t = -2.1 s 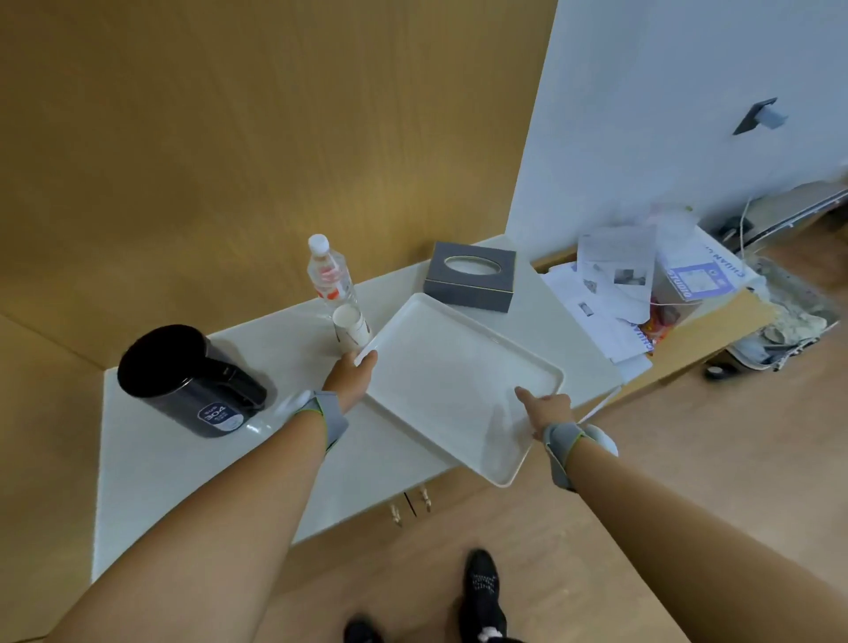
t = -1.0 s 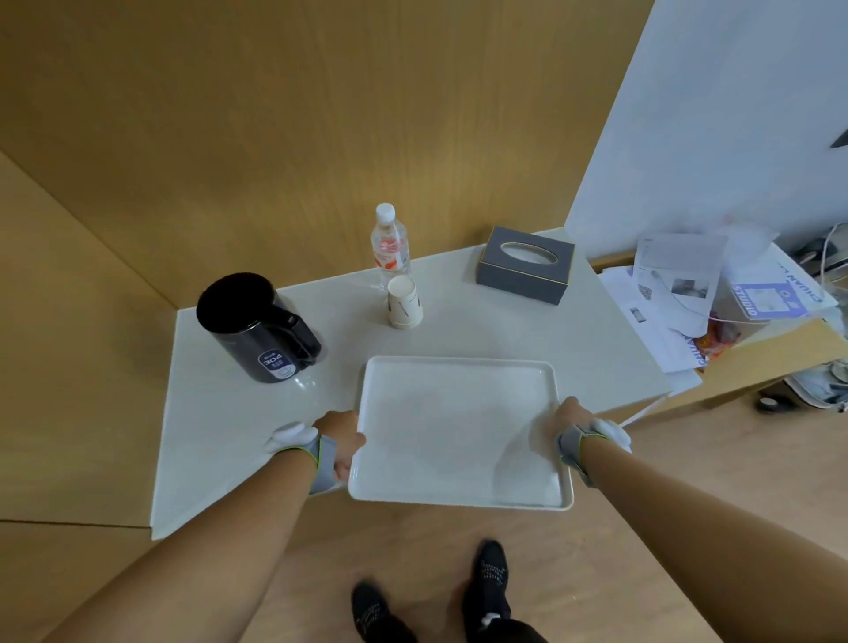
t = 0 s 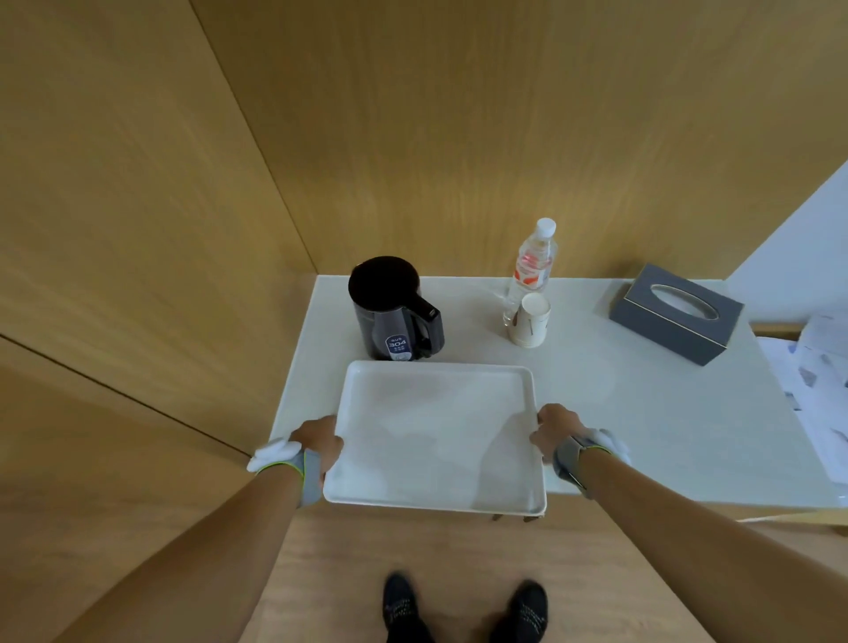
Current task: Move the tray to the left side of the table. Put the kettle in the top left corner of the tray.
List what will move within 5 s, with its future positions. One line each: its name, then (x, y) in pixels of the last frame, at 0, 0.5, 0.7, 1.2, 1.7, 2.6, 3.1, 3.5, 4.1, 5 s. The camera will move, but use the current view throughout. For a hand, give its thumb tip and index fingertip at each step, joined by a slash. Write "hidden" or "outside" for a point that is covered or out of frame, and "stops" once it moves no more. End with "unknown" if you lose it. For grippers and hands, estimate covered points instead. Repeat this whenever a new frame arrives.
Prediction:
white rectangular tray: (437, 434) (437, 429) (438, 428) (428, 424) (422, 413) (416, 417) (420, 414) (418, 411) (395, 346) (383, 314)
black electric kettle: (394, 312) (394, 312) (390, 307) (441, 298) (548, 336) (591, 365) stops
left hand: (335, 435)/(335, 426) (415, 418)/(396, 376) (435, 448)/(418, 396) (428, 463)/(412, 396) (434, 450)/(407, 389) (508, 464)/(493, 411) (459, 466)/(441, 408) (399, 496)/(383, 416) (373, 404)/(362, 358) (361, 366)/(353, 326)
right hand: (540, 437)/(538, 437) (416, 308)/(431, 304) (413, 323)/(422, 316) (472, 314)/(481, 317) (586, 366)/(593, 373) (621, 401)/(629, 404) (479, 482)/(517, 428) (455, 487)/(472, 431) (428, 408)/(450, 372) (410, 371)/(435, 340)

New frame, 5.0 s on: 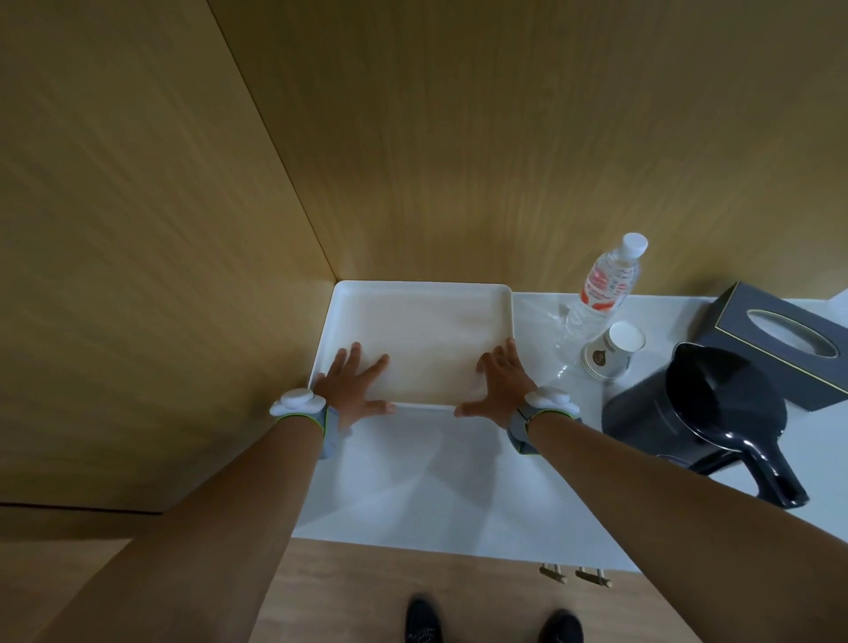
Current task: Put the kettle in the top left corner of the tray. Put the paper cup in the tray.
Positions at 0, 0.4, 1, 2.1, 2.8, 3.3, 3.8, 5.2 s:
black electric kettle: (698, 416) (698, 416) (698, 416) (663, 397) (412, 303) (371, 281) (360, 282) (357, 287)
left hand: (394, 405)/(384, 354) (415, 424)/(391, 385) (564, 448)/(528, 396) (403, 432)/(375, 412) (385, 416)/(354, 396) (402, 406)/(360, 389) (416, 399)/(361, 385) (432, 400)/(349, 386)
right hand: (453, 413)/(481, 372) (478, 434)/(501, 385) (702, 469)/(732, 450) (778, 428)/(757, 471) (462, 274)/(457, 312) (408, 250)/(409, 279) (398, 251)/(393, 275) (594, 361)/(671, 357)

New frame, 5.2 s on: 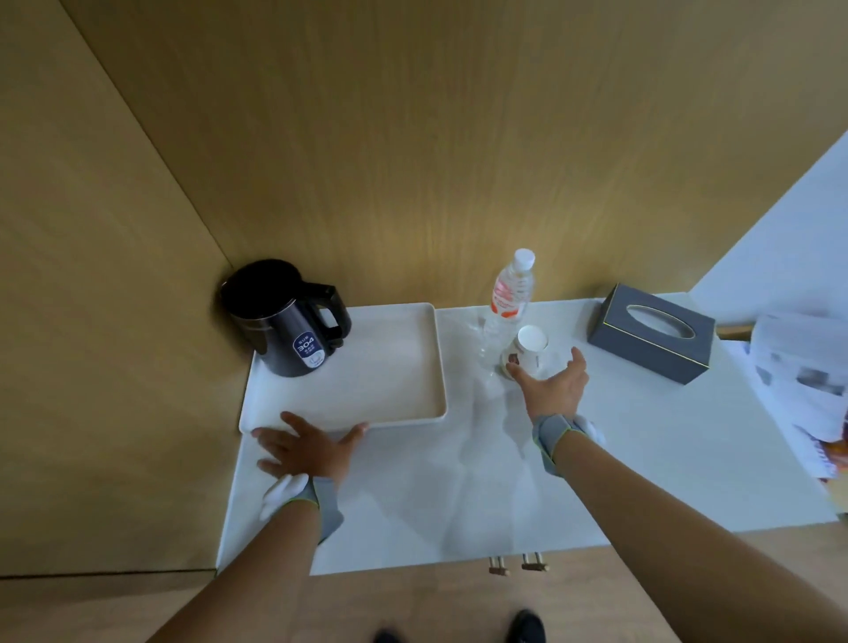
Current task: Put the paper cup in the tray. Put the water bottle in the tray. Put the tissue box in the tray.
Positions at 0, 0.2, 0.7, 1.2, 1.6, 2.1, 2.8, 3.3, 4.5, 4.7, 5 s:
white paper cup: (527, 350) (527, 349) (512, 358) (394, 332) (379, 322) stops
clear water bottle with red label: (509, 301) (509, 301) (509, 301) (509, 301) (509, 301) (509, 301) (499, 292) (425, 293) (421, 311) stops
left hand: (365, 420)/(280, 418) (364, 419)/(285, 416) (365, 418)/(291, 418) (366, 416)/(290, 417) (368, 418)/(291, 415) (368, 419)/(292, 417) (366, 417)/(292, 413) (367, 417)/(291, 411) (384, 427)/(322, 412) (425, 438)/(379, 405) (452, 451)/(413, 409)
right hand: (507, 364)/(570, 352) (495, 364)/(545, 339) (486, 370)/(517, 356) (377, 349)/(401, 328) (363, 340)/(388, 319) (423, 359)/(440, 340) (479, 296)/(504, 289) (408, 306)/(429, 282) (564, 341)/(593, 317) (600, 354)/(630, 329) (624, 361)/(645, 335)

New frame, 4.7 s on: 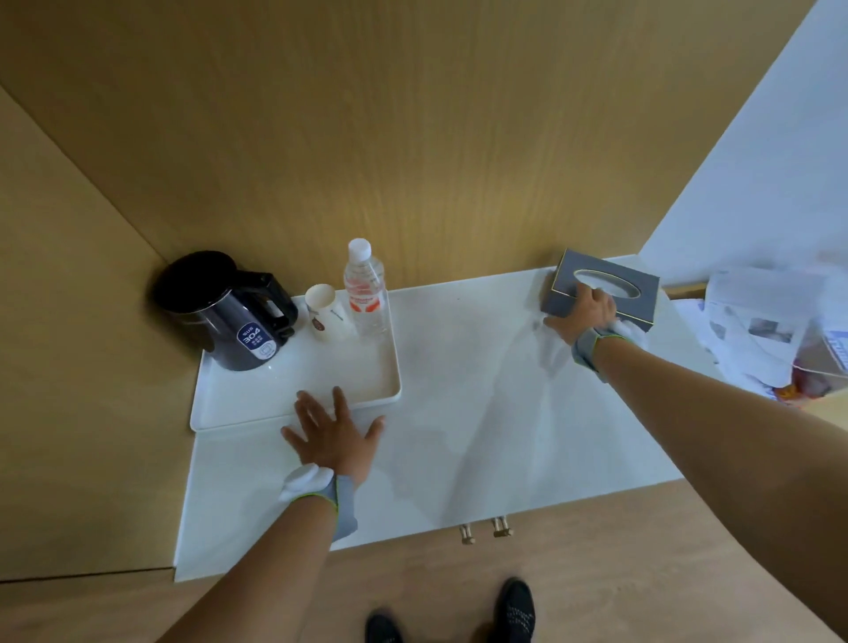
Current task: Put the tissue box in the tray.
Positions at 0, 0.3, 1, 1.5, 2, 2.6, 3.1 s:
dark gray tissue box: (603, 292) (602, 292) (560, 320) (496, 344) (377, 370) (335, 371) (328, 366)
left hand: (379, 417)/(332, 390) (407, 428)/(366, 390) (351, 434)/(300, 407) (337, 439)/(295, 409) (298, 452)/(251, 422) (280, 458)/(233, 427) (280, 460)/(234, 426)
right hand: (546, 320)/(575, 293) (570, 325)/(590, 298) (531, 359)/(559, 335) (449, 394)/(491, 361) (309, 429)/(365, 372) (264, 422)/(317, 371) (263, 411)/(312, 368)

